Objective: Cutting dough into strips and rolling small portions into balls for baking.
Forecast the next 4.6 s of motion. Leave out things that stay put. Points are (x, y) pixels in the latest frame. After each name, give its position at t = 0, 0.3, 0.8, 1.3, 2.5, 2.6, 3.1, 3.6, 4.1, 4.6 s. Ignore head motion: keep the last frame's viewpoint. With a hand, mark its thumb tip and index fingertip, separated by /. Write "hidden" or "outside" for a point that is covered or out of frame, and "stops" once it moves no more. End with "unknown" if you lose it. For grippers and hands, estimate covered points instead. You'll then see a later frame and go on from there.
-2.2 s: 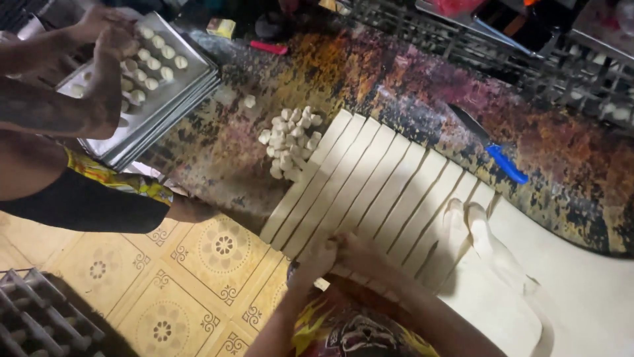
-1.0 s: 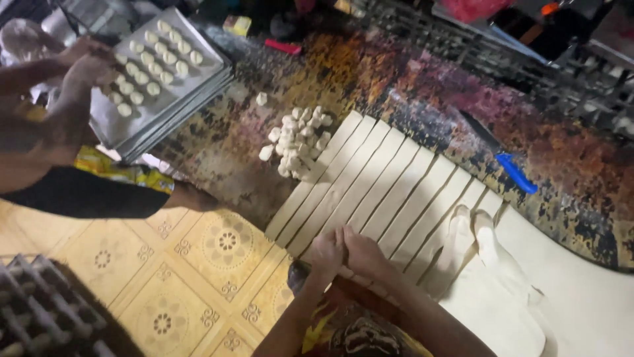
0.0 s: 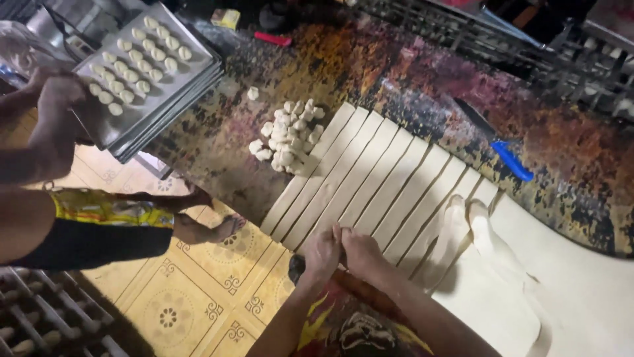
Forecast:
short dough strip: (449, 234) (449, 234) (449, 234) (449, 234) (445, 234) (445, 240) (346, 247) (360, 239) (329, 214) (361, 242)
dough strip remnant: hidden (337, 249) (320, 161) hidden hidden hidden hidden hidden hidden hidden
pile of small dough pieces: (290, 136) (290, 136) (290, 136) (284, 126) (267, 105) stops
left hand: (338, 226)/(336, 247) (334, 221)/(329, 238) (275, 170)/(250, 162) (279, 120)/(263, 113) (451, 213)/(462, 205) (448, 222)/(459, 210) (318, 236)/(321, 225) (320, 226)/(316, 240) (314, 194)/(303, 180) (321, 219)/(315, 232)
right hand: (341, 260)/(345, 242) (336, 267)/(338, 261) (314, 167)/(311, 155) (285, 116)/(284, 108) (441, 262)/(454, 262) (443, 264)/(467, 257) (372, 262)/(371, 252) (321, 252)/(324, 242) (319, 227)/(323, 216) (304, 257)/(312, 238)

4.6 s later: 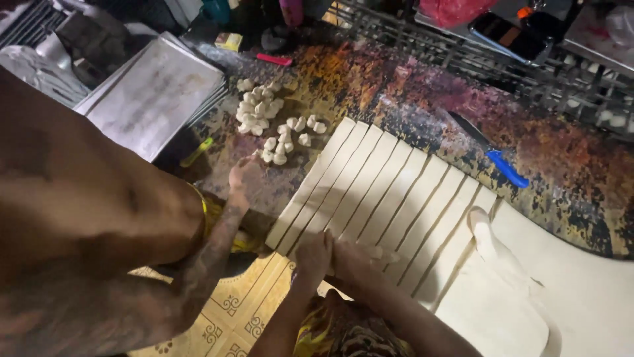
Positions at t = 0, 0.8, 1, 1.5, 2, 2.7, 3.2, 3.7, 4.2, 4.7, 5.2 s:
short dough strip: (371, 253) (357, 240) (354, 237) (347, 230) (343, 235) (338, 241) hidden hidden hidden hidden hidden
left hand: (329, 231)/(324, 244) (333, 231)/(329, 239) (328, 216)/(327, 229) (340, 230)/(340, 229) (320, 191)/(312, 193) (331, 213)/(329, 229) (323, 228)/(323, 219) (342, 228)/(338, 244) (323, 190)/(315, 190) (347, 231)/(342, 245) (337, 210)/(327, 212)
right hand: (318, 268)/(325, 250) (337, 246)/(342, 248) (331, 247)/(336, 245) (350, 245)/(343, 227) (330, 246)/(333, 244) (340, 244)/(348, 250) (336, 245)/(344, 240) (342, 258)/(342, 237) (331, 243)/(336, 247) (357, 248)/(354, 245) (321, 270)/(327, 276)

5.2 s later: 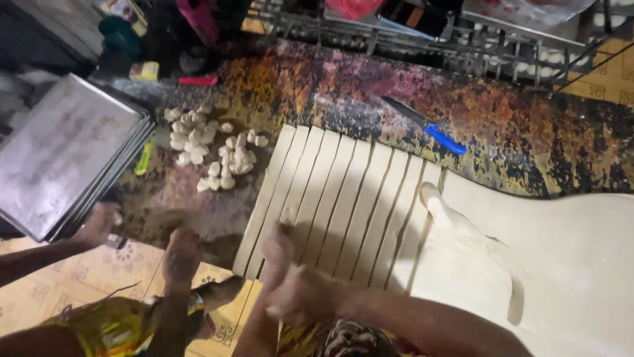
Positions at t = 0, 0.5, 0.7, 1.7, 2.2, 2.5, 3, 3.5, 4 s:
long dough strip: (474, 235) (474, 235) (474, 235) (474, 235) (474, 235) (474, 235) (481, 243) (449, 253) (385, 254)
left hand: (296, 230)/(288, 235) (306, 253)/(313, 256) (309, 247)/(311, 265) (309, 261)/(307, 275) (285, 233)/(288, 248) (313, 220)/(298, 205) (443, 208)/(444, 187) (393, 258)/(394, 243) (311, 275)/(307, 259)
right hand: (290, 299)/(298, 304) (322, 276)/(309, 247) (323, 275)/(326, 274) (320, 285)/(310, 268) (314, 311)/(311, 300) (376, 261)/(376, 254) (523, 287)/(542, 284) (496, 290)/(500, 271) (331, 293)/(317, 255)

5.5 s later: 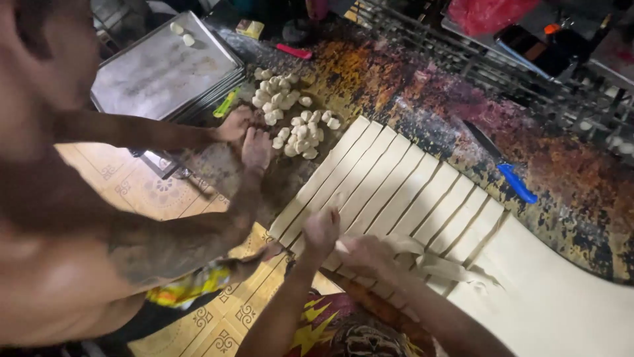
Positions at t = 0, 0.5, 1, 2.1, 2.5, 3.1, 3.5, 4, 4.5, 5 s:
long dough strip: (414, 254) (412, 270) (419, 264) (417, 266) (423, 264) (426, 269) (428, 270) (423, 263) (426, 273) (420, 263)
left hand: (330, 209)/(326, 222) (329, 233)/(326, 248) (333, 229)/(329, 243) (330, 216)/(326, 229) (343, 242)/(338, 242) (327, 201)/(321, 212) (347, 232)/(342, 234) (328, 195)/(324, 211) (342, 231)/(339, 243) (325, 197)/(314, 193)
right hand: (335, 259)/(344, 254) (337, 258)/(334, 248) (340, 269)/(344, 261) (344, 261)/(348, 262) (342, 227)/(340, 235) (333, 258)/(340, 256) (338, 249)/(342, 230) (330, 249)/(340, 245) (343, 253)/(347, 235) (321, 235)/(320, 218)

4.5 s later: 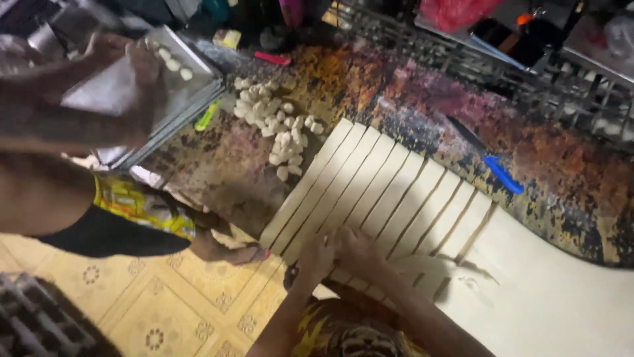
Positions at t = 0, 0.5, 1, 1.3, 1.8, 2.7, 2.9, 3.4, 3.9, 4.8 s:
long dough strip: (421, 265) (411, 257) (416, 258) (411, 259) (414, 261) (414, 257) (416, 262) (417, 259) (413, 257) (402, 261)
left hand: (333, 230)/(331, 242) (313, 198)/(302, 195) (336, 226)/(331, 243) (315, 203)/(311, 216) (335, 230)/(330, 242) (338, 226)/(334, 240) (332, 225)/(329, 243) (322, 232)/(319, 230) (317, 206)/(316, 218) (309, 202)/(305, 206)
right hand: (334, 252)/(338, 235) (310, 237)/(309, 220) (329, 246)/(333, 243) (320, 238)/(331, 248) (345, 254)/(340, 228) (334, 256)/(337, 230) (334, 250)/(338, 250) (332, 243)/(331, 227) (330, 238)/(335, 248) (320, 258)/(323, 262)

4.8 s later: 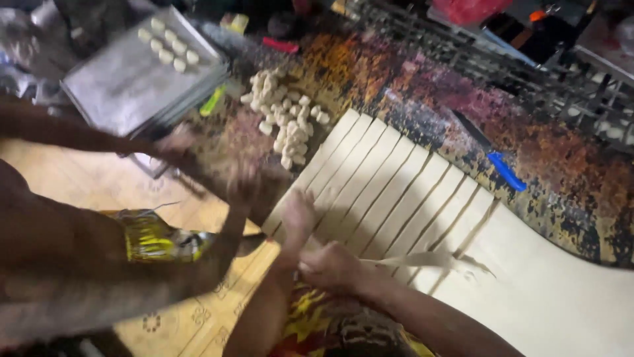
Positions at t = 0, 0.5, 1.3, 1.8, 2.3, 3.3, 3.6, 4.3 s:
long dough strip: (406, 261) (421, 268) (423, 266) (423, 279) (415, 267) (336, 252) (335, 245) (348, 243)
left hand: (313, 201)/(309, 206) (344, 233)/(338, 248) (350, 237)/(345, 247) (320, 192)/(305, 181) (349, 266)/(356, 251) (323, 239)/(325, 234) (326, 234)/(330, 230) (338, 235)/(340, 231)
right hand: (325, 257)/(327, 261) (353, 254)/(346, 245) (354, 249)/(353, 241) (319, 244)/(326, 244) (421, 283)/(425, 265) (334, 263)/(338, 246) (339, 256)/(340, 247) (356, 254)/(353, 242)

